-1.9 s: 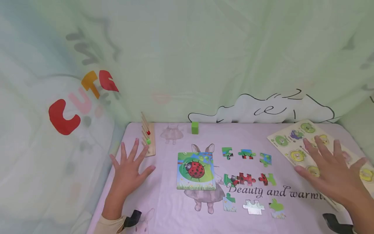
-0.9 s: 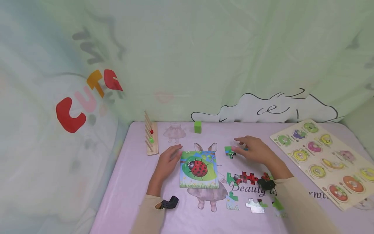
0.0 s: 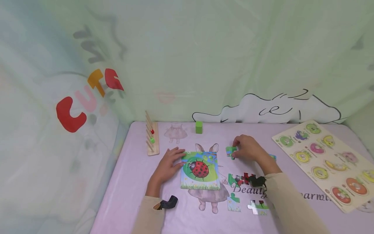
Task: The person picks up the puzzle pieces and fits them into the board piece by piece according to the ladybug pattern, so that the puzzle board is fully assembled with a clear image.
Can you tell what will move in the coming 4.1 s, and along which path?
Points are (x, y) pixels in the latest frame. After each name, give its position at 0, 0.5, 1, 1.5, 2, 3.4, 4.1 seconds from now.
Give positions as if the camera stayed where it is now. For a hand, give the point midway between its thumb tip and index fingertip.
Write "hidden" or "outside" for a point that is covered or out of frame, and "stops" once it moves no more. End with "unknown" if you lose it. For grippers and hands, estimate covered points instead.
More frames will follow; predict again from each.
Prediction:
green corner puzzle piece with ladybug antenna: (231, 152) (224, 152) (207, 158) (193, 159) (190, 158) stops
right hand: (241, 151) (234, 147) (219, 154) (208, 156) (204, 156) (200, 159) (200, 159)

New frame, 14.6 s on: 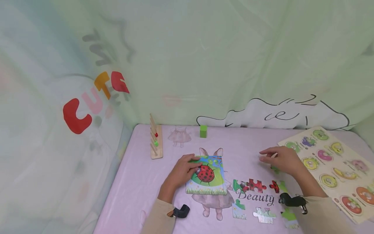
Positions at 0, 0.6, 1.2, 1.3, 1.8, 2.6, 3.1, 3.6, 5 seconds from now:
blue and green corner puzzle piece: (275, 167) (276, 165) (274, 164) (272, 164) (252, 162) (221, 162) (216, 162) stops
right hand: (267, 157) (284, 165) (281, 162) (278, 160) (260, 156) (234, 158) (229, 160) (227, 161) (226, 162)

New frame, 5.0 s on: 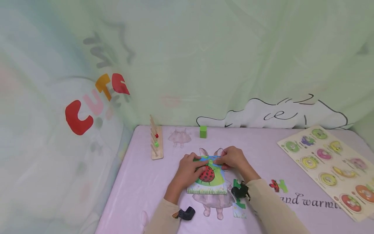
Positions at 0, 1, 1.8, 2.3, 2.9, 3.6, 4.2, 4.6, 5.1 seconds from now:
green edge puzzle piece with ladybug face: (237, 184) (237, 184) (237, 184) (237, 184) (237, 184) (237, 184) (238, 183) (237, 178) (224, 170)
left hand: (215, 163) (219, 163) (219, 164) (204, 166) (203, 174) (202, 172) (204, 170) unknown
right hand: (226, 161) (227, 165) (227, 164) (227, 164) (227, 162) (244, 181) (244, 184) (242, 179) (231, 171)

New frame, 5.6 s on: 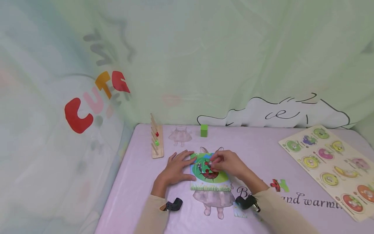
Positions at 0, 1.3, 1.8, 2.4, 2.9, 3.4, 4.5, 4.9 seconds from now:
green edge puzzle piece with ladybug face: (206, 166) (200, 168) stops
right hand: (219, 163) (214, 167) (214, 167) (215, 167) (215, 167) (213, 167) (212, 172) (211, 170)

